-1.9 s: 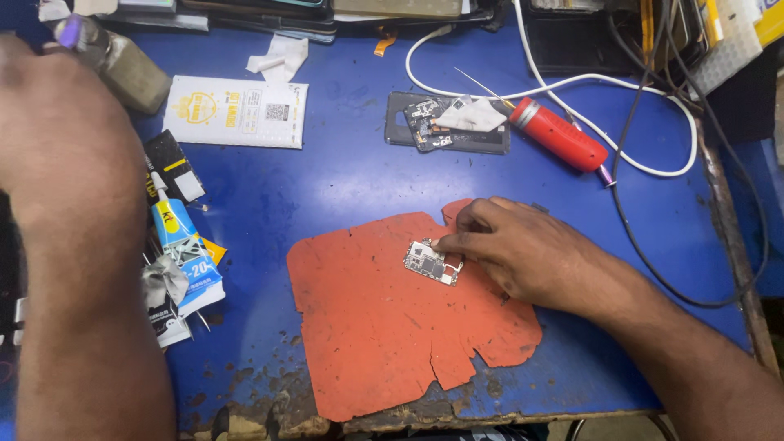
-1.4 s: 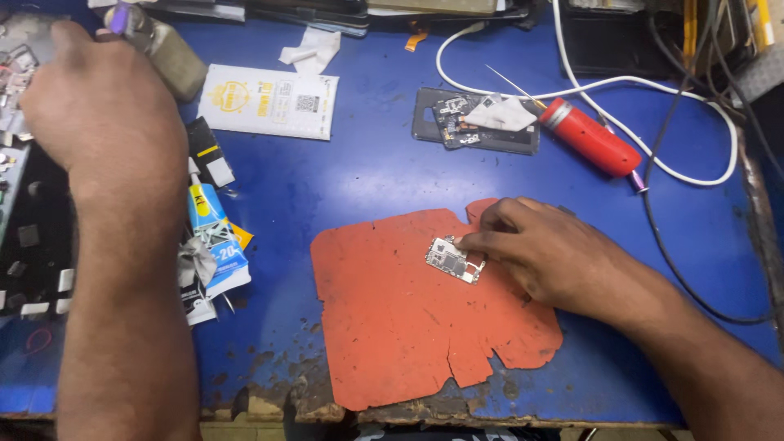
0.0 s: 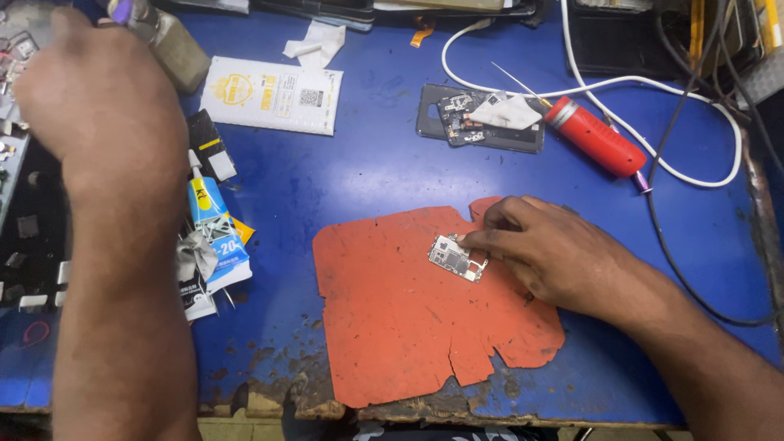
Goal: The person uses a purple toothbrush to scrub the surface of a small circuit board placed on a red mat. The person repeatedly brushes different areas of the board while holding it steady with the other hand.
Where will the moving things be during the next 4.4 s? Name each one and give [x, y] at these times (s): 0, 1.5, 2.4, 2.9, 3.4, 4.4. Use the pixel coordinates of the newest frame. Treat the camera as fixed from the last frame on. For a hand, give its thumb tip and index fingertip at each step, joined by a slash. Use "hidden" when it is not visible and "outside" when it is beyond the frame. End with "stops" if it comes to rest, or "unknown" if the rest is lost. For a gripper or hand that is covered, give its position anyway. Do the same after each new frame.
left hand: [124, 70]/[105, 67] [154, 79]/[138, 56] [149, 85]/[133, 58] [153, 86]/[125, 53] [156, 91]/[131, 51] [113, 75]/[109, 26]

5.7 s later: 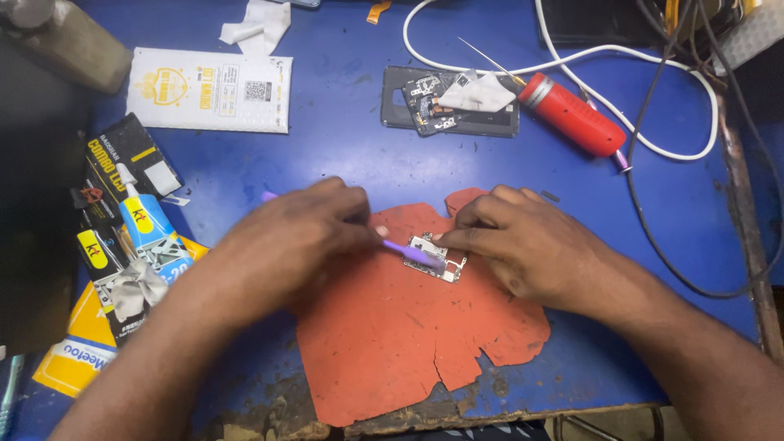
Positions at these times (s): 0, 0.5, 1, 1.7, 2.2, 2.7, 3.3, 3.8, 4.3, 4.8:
purple toothbrush: [387, 245] [405, 252] [393, 246] [408, 250] [387, 234] [414, 250] [409, 249] [406, 246] [381, 243] [394, 251]
left hand: [358, 252]/[384, 242] [364, 263]/[383, 247] [361, 258]/[385, 245] [364, 256]/[386, 243] [367, 246]/[385, 233] [371, 260]/[396, 248] [369, 258]/[392, 245] [368, 257]/[392, 242] [357, 255]/[372, 243] [355, 254]/[380, 241]
right hand: [497, 264]/[443, 243] [486, 245]/[446, 238] [487, 251]/[452, 235] [481, 253]/[453, 239] [482, 252]/[453, 240] [480, 253]/[454, 239] stops

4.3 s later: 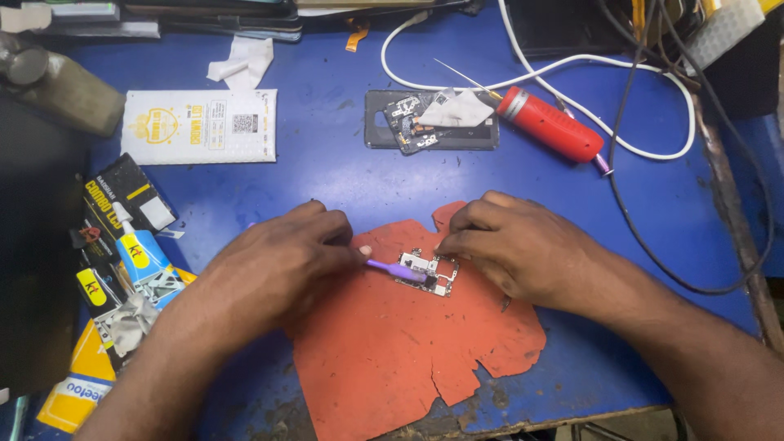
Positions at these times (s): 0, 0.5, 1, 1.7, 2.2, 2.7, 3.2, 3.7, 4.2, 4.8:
purple toothbrush: [371, 263] [383, 271] [381, 269] [396, 273] [396, 277] [383, 277] [371, 259] [394, 285] [379, 274] [384, 276]
small circuit board with silver shields: [428, 272] [426, 273] [425, 272] [426, 273] [428, 274] [419, 274] [417, 290] stops
left hand: [348, 277]/[362, 263] [345, 276]/[369, 262] [343, 276]/[367, 262] [347, 286]/[376, 269] [348, 282]/[384, 270] [322, 295]/[372, 271] [315, 288]/[365, 248] [329, 308]/[381, 282] [347, 294]/[384, 277] [346, 294]/[376, 274]
right hand: [469, 267]/[442, 253] [463, 265]/[441, 254] [468, 267]/[441, 255] [465, 265]/[442, 254] [463, 268]/[441, 255] [451, 293]/[427, 262] [453, 317]/[430, 282] [473, 259]/[453, 245] [469, 283]/[429, 271] [468, 277]/[437, 267]

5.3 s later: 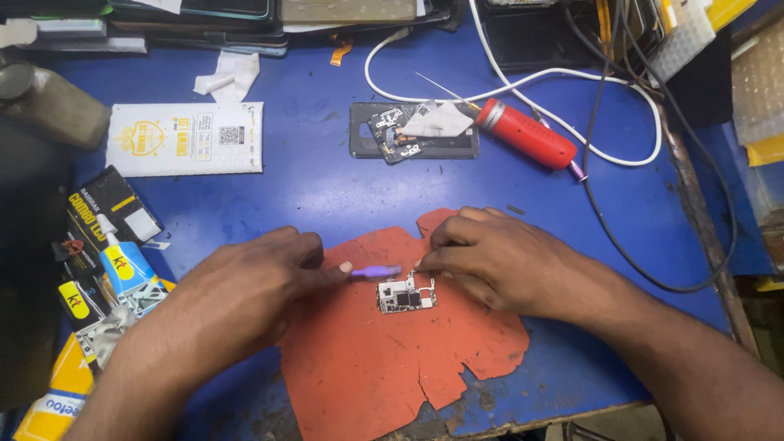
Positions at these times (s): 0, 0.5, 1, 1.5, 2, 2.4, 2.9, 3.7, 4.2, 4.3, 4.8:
purple toothbrush: [353, 273] [361, 293] [365, 294] [362, 303] [369, 298] [375, 292] [371, 290] [383, 295] [379, 297] [363, 294] [376, 298]
left hand: [304, 304]/[333, 279] [314, 315]/[350, 297] [322, 316]/[351, 302] [318, 315]/[357, 305] [322, 312]/[360, 300] [329, 310]/[366, 291] [334, 311]/[365, 298] [352, 313]/[374, 293] [320, 311]/[347, 301] [323, 313]/[356, 299] [329, 310]/[353, 298]
right hand: [456, 283]/[423, 272] [453, 284]/[424, 273] [462, 295]/[408, 277] stops

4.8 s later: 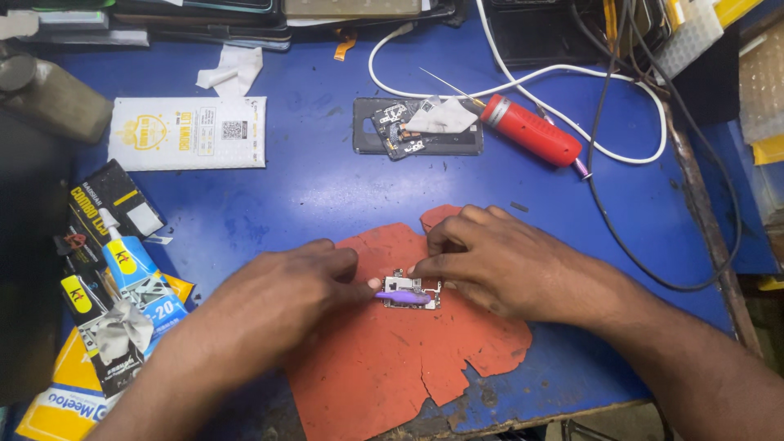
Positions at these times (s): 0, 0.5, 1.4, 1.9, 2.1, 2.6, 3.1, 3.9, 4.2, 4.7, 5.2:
purple toothbrush: [379, 294] [365, 285] [364, 287] [369, 296] [362, 290] [366, 295] [393, 297] [383, 276] [385, 291] [463, 257] [461, 254]
left hand: [331, 306]/[355, 294] [336, 296]/[369, 284] [337, 294]/[371, 284] [327, 303]/[339, 295] [340, 306]/[344, 298] [327, 309]/[365, 294] [340, 318]/[368, 300] [356, 290]/[384, 268] [422, 308]/[435, 295] [389, 314]/[402, 256] [365, 289]/[390, 277]
right hand: [457, 293]/[415, 277] [457, 294]/[415, 276] [458, 294]/[415, 276] [457, 292]/[414, 276] [459, 293]/[413, 275] [456, 292]/[414, 274] [458, 292]/[411, 276] [454, 254]/[444, 238] [444, 293]/[432, 281] [495, 253]/[485, 242] [498, 256]/[489, 245]

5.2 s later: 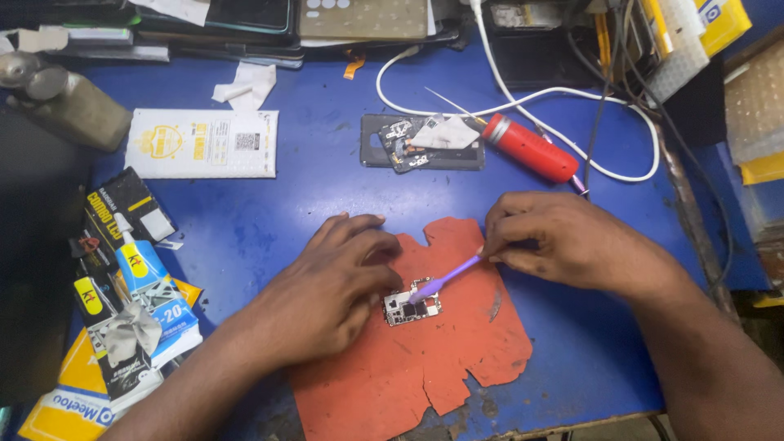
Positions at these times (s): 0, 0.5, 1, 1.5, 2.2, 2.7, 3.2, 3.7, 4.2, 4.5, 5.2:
purple toothbrush: [463, 267] [442, 279] [455, 285] [448, 296] [459, 287] [440, 298] [473, 287] [437, 300] [465, 286] [464, 296] [465, 288]
right hand: [499, 269]/[490, 258] [491, 285]/[477, 270] [499, 297]/[486, 285] [493, 303]/[482, 291] [490, 304]/[477, 296] [501, 307]/[484, 290] [497, 302]/[479, 292] [506, 305]/[491, 293] [490, 295]/[480, 294] [498, 309]/[478, 306] [507, 298]/[495, 292]

